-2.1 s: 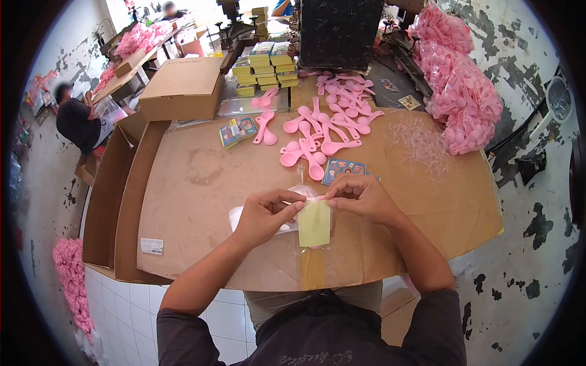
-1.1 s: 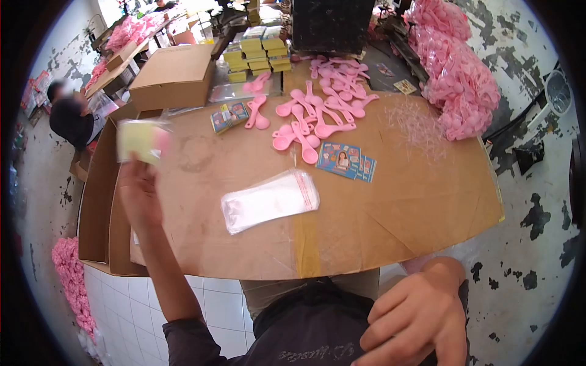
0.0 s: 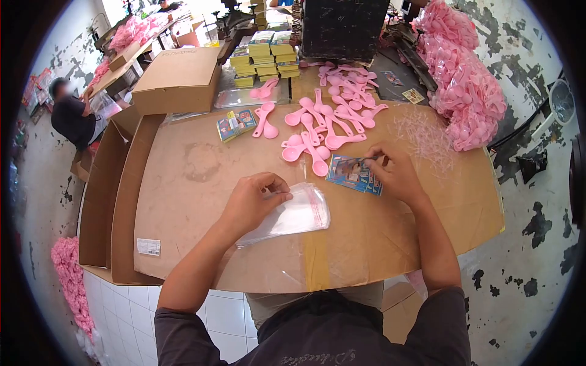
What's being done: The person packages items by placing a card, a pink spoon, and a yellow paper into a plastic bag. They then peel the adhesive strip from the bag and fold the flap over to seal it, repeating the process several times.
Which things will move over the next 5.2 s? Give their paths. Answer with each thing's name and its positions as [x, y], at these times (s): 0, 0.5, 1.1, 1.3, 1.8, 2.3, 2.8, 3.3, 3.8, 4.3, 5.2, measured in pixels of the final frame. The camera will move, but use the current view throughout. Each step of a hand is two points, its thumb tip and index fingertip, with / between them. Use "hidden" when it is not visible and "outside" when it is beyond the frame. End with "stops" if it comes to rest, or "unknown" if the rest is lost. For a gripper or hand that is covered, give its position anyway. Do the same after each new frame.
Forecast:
clear plastic bag: [286, 212] [278, 224] [287, 230] [282, 229] [285, 239] [291, 270] [298, 280] [286, 293] [290, 264] [312, 245] [321, 229]
blue picture card with yellow back: [350, 171] [330, 189] [300, 215] [296, 212] [297, 222] [304, 245] [307, 241] [311, 238] [306, 230] [311, 217] [318, 217]
pink plastic spoon: [342, 141] [342, 141] [342, 141] [340, 141] [328, 193] [295, 244] [328, 212] [315, 234] [304, 250] [310, 240] [321, 239]
left hand: [288, 197]/[286, 190] [300, 197]/[297, 176] [304, 201]/[305, 184] [298, 197]/[302, 189] [305, 202]/[307, 192] [308, 222]/[320, 212] [319, 229]/[328, 192] [305, 212]/[305, 188] [307, 208]/[306, 182] [302, 195]/[312, 190] [305, 196]/[312, 188]
right hand: [367, 163]/[368, 155] [346, 179]/[343, 173] [331, 165]/[328, 161] [353, 139]/[349, 131] [341, 192]/[331, 185] [326, 216]/[310, 207] [332, 201]/[335, 194] [318, 202]/[313, 191] [378, 160]/[380, 165] [414, 145]/[412, 126] [334, 197]/[330, 190]

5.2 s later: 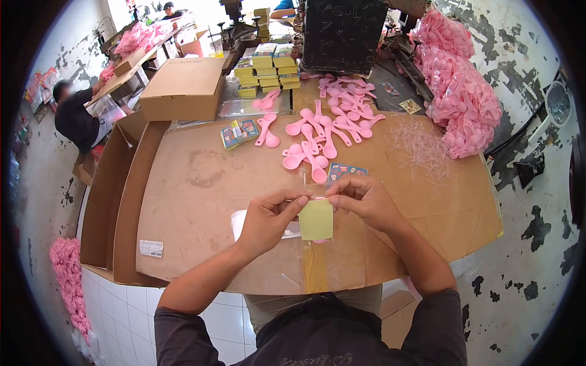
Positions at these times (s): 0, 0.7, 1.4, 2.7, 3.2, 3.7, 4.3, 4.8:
clear plastic bag: [279, 227] [279, 227] [279, 227] [279, 227] [285, 220] [279, 214] [282, 221] [283, 227]
blue picture card with yellow back: [346, 173] [346, 173] [346, 173] [345, 179] [346, 178] [309, 225] [324, 196] [296, 221]
left hand: [304, 200]/[311, 194] [299, 212]/[308, 203] [304, 207]/[306, 198] [281, 200]/[277, 180] [287, 204]/[286, 195] [280, 187]/[278, 182] [297, 199]/[294, 180] [301, 210]/[303, 185]
right hand: [331, 201]/[327, 195] [339, 202]/[331, 198] [334, 199]/[329, 194] [361, 185]/[363, 168] [359, 179]/[359, 173] [324, 220]/[322, 215] [338, 188]/[338, 170] [324, 181]/[323, 188]

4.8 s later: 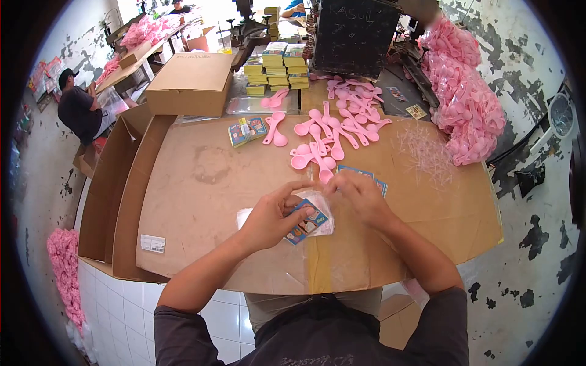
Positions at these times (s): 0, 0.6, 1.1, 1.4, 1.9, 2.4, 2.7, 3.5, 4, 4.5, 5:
clear plastic bag: [299, 227] [293, 224] [302, 231] [302, 233] [311, 227] [312, 250] [310, 248] [322, 235] [326, 223] [328, 223] [333, 226]
blue picture card with yellow back: [304, 221] [301, 216] [305, 224] [309, 224] [312, 232] [315, 243] [313, 246] [320, 233] [323, 220] [323, 222] [325, 224]
pink plastic spoon: [323, 168] [334, 174] [333, 178] [304, 221] [317, 220] [313, 267] [316, 264] [322, 258] [323, 252] [325, 246] [327, 248]
left hand: [310, 211]/[312, 186] [306, 206]/[308, 184] [312, 208]/[316, 195] [310, 205]/[317, 191] [308, 213]/[318, 184] [313, 216]/[318, 191] [312, 223]/[315, 193] [311, 205]/[315, 184] [310, 201]/[315, 191] [310, 203]/[316, 194] [304, 203]/[317, 197]
right hand: [333, 183]/[331, 189] [331, 164]/[333, 136] [338, 170]/[348, 141] [331, 187]/[329, 163] [337, 207]/[331, 202] [331, 200]/[330, 188] [322, 206]/[324, 191] [421, 159]/[422, 136] [335, 205]/[328, 193] [341, 199]/[334, 194] [348, 205]/[338, 200]

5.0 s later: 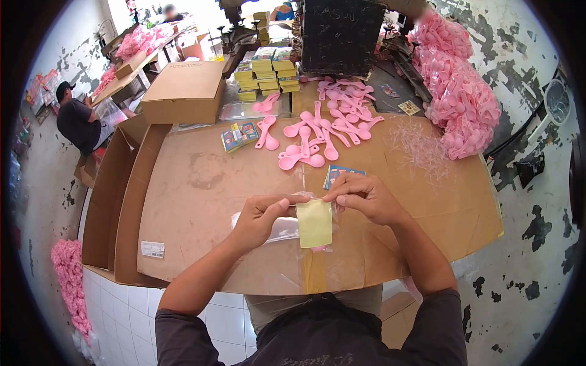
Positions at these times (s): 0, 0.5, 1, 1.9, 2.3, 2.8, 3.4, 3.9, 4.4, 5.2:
clear plastic bag: [315, 225] [310, 213] [129, 131] hidden hidden hidden hidden hidden hidden hidden
blue picture card with yellow back: [315, 224] [310, 213] [127, 135] hidden hidden hidden hidden hidden hidden hidden
pink plastic spoon: [318, 248] [317, 236] [139, 113] hidden hidden hidden hidden hidden hidden hidden
clear plastic bag: [279, 229] [279, 229] [279, 229] [283, 220] [274, 213] [273, 223] [287, 225] [273, 214] [277, 215] [293, 233]
blue picture card with yellow back: [343, 175] [343, 175] [343, 182] [314, 220] [308, 230] [330, 180] [301, 221] [286, 213] [288, 216] [297, 225]
bunch of pink plastic spoons: [349, 101] [349, 101] [349, 101] [349, 101] [349, 101] [349, 101] [349, 101] [345, 101] [334, 124] [320, 142]
left hand: [292, 204]/[306, 198] [295, 197]/[302, 182] [154, 142]/[161, 131] [284, 201]/[283, 197] [270, 187]/[269, 186] [290, 199]/[286, 176] [302, 217]/[302, 184] [293, 200]/[295, 184] [295, 206]/[297, 193] [299, 208]/[305, 196]
right hand: [337, 205]/[327, 199] [328, 216]/[317, 201] [349, 179]/[348, 165] [330, 212]/[326, 206] [324, 222]/[319, 216] [342, 179]/[340, 162] [316, 211]/[315, 202] [345, 95]/[350, 81] [327, 110]/[330, 102] [373, 129]/[371, 119]

